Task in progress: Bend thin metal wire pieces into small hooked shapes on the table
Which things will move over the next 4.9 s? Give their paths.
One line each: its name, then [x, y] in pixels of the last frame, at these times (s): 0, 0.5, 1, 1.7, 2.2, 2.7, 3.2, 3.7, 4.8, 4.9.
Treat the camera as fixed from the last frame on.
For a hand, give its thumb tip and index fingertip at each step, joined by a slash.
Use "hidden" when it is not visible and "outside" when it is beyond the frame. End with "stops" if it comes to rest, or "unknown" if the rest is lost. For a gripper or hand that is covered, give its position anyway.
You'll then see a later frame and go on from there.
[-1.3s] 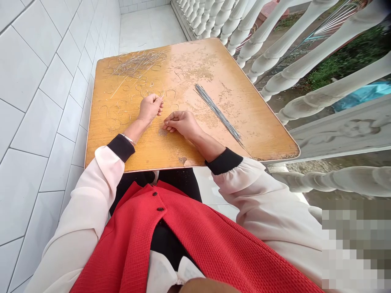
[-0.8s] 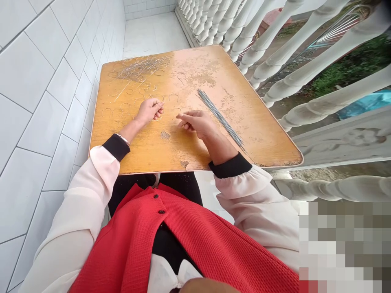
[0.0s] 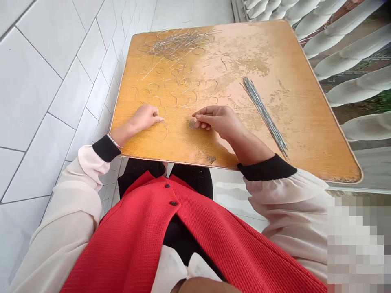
short curved metal wire: [165, 130] [160, 124] [174, 118] [171, 129] [171, 129] [172, 128] [180, 130] stops
left hand: [161, 120]/[155, 123] [157, 135]/[162, 125] [158, 138]/[163, 130] [167, 141]/[167, 145] [170, 141]/[169, 143] [169, 143]/[169, 144] [163, 117]/[164, 121] [163, 93]/[164, 95] [141, 85]/[142, 76] [140, 85]/[141, 76]
right hand: [193, 118]/[194, 119] [164, 137]/[156, 122] [189, 123]/[178, 116] [173, 130]/[167, 127] [173, 128]/[164, 126] [174, 128]/[164, 124] [189, 121]/[181, 124] [170, 144]/[163, 140] [191, 71]/[191, 72] [190, 74]/[191, 75]

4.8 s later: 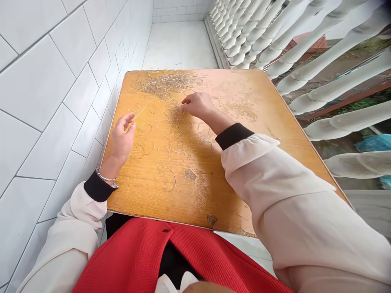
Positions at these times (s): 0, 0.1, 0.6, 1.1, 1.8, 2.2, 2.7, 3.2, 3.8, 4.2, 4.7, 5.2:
long thin metal wire: [182, 107] [179, 110] [190, 103] [178, 133] [192, 133] [193, 139] [191, 143] [180, 151] [177, 150] [178, 151] [177, 150] [180, 148]
left hand: [133, 124]/[133, 115] [132, 123]/[132, 115] [141, 119]/[139, 111] [159, 145]/[165, 144] [169, 141]/[173, 144] [164, 152]/[169, 155] [165, 158]/[169, 160] [166, 154]/[170, 157] [168, 152]/[170, 155] [167, 153]/[167, 157] [168, 151]/[167, 158] [173, 151]/[174, 153]
right hand: [181, 107]/[181, 108] [181, 109]/[182, 110] [188, 99]/[185, 103] [182, 129]/[181, 133] [218, 110]/[222, 120] [230, 109]/[231, 119] [219, 114]/[223, 121] [183, 135]/[186, 144] [179, 137]/[181, 145] [185, 131]/[185, 139] [177, 142]/[182, 146] [177, 143]/[181, 147]

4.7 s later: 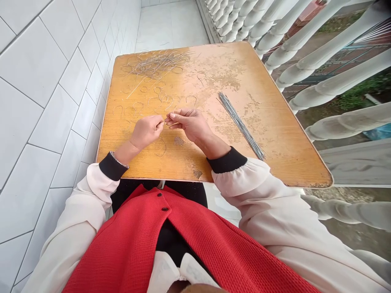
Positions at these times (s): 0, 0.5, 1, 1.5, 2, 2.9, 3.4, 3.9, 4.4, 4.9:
long thin metal wire: [167, 121] [169, 120] [178, 107] [191, 85] [174, 114] [160, 124] [162, 127] [166, 133] [167, 136] [167, 137]
left hand: [160, 125]/[159, 130] [164, 125]/[165, 126] [163, 129]/[165, 128] [168, 126]/[169, 127] [165, 129]/[166, 129] [161, 96]/[161, 99] [165, 99]/[164, 104] [166, 110]/[165, 116] [166, 112]/[164, 115] [166, 114]/[164, 118]
right hand: [165, 113]/[171, 117] [166, 115]/[170, 118] [165, 112]/[171, 119] [168, 112]/[171, 118] [167, 113]/[170, 121] [163, 134]/[167, 140] [161, 129]/[162, 130] [161, 129]/[158, 128] [160, 128]/[165, 135] [159, 128]/[164, 137]

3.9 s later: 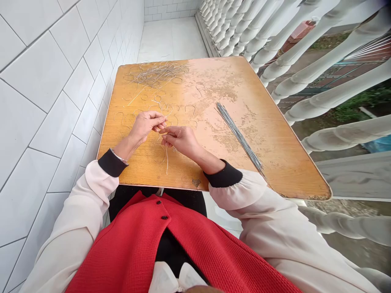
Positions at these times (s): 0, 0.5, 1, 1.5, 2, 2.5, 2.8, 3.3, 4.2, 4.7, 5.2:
long thin metal wire: [166, 140] [166, 143] [166, 144] [169, 145] [162, 133] [161, 128] [161, 130] [164, 125] [166, 125] [168, 121] [168, 117]
left hand: [166, 118]/[164, 123] [166, 119]/[164, 122] [166, 121]/[164, 125] [166, 115]/[163, 122] [161, 109]/[159, 120] [163, 106]/[158, 119] [159, 106]/[157, 120] [168, 117]/[163, 120] [161, 118]/[161, 117] [163, 116]/[157, 121] [164, 112]/[162, 116]
right hand: [161, 136]/[158, 135] [160, 135]/[164, 142] [158, 135]/[164, 144] [162, 135]/[167, 144] [164, 136]/[168, 144] [165, 134]/[167, 143] [164, 135]/[167, 144] [167, 130]/[168, 139] [166, 127]/[164, 130] [164, 121]/[166, 126] [165, 118]/[167, 124]

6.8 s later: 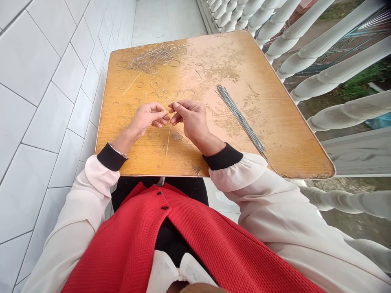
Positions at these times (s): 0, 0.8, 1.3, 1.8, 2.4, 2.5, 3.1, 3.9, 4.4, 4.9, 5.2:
long thin metal wire: [170, 112] [167, 118] [167, 116] [161, 118] [159, 112] [159, 113] [158, 113] [160, 115] [161, 116] [157, 107] [157, 107]
left hand: [169, 111]/[164, 114] [163, 113]/[162, 116] [166, 112]/[167, 114] [157, 100]/[158, 102] [153, 99]/[153, 105] [153, 99]/[153, 104] [156, 92]/[156, 101] [161, 106]/[158, 110] [162, 114]/[157, 116] stops
right hand: [168, 100]/[169, 108] [163, 112]/[164, 117] [169, 110]/[169, 115] [154, 117]/[160, 121] [156, 122]/[157, 126] [156, 121]/[156, 126] [156, 116]/[158, 122] [158, 120]/[161, 124] [168, 112]/[167, 119] [170, 110]/[168, 115] [170, 110]/[168, 116]

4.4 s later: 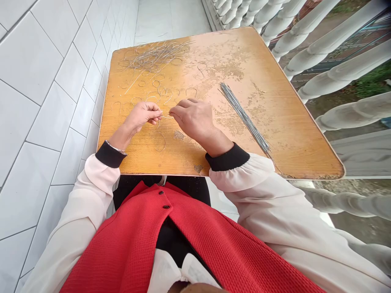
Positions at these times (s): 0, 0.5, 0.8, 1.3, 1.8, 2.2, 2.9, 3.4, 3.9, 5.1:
long thin metal wire: [162, 115] [159, 106] [159, 106] [160, 104] [163, 102] [172, 107] [168, 102] [173, 104] [180, 100] [166, 100]
left hand: [164, 112]/[159, 115] [164, 110]/[161, 114] [163, 112]/[160, 115] [165, 110]/[160, 114] [167, 105]/[160, 113] [167, 119]/[166, 120] [163, 127]/[170, 128] [166, 114]/[167, 111] [169, 118]/[169, 123] [167, 90]/[164, 99]
right hand: [169, 111]/[169, 118] [171, 109]/[170, 114] [171, 109]/[170, 115] [161, 111]/[165, 115] [160, 113]/[168, 119] [171, 101]/[175, 108] [164, 111]/[174, 115] [174, 96]/[178, 103] [176, 95]/[180, 101] [161, 112]/[163, 117]

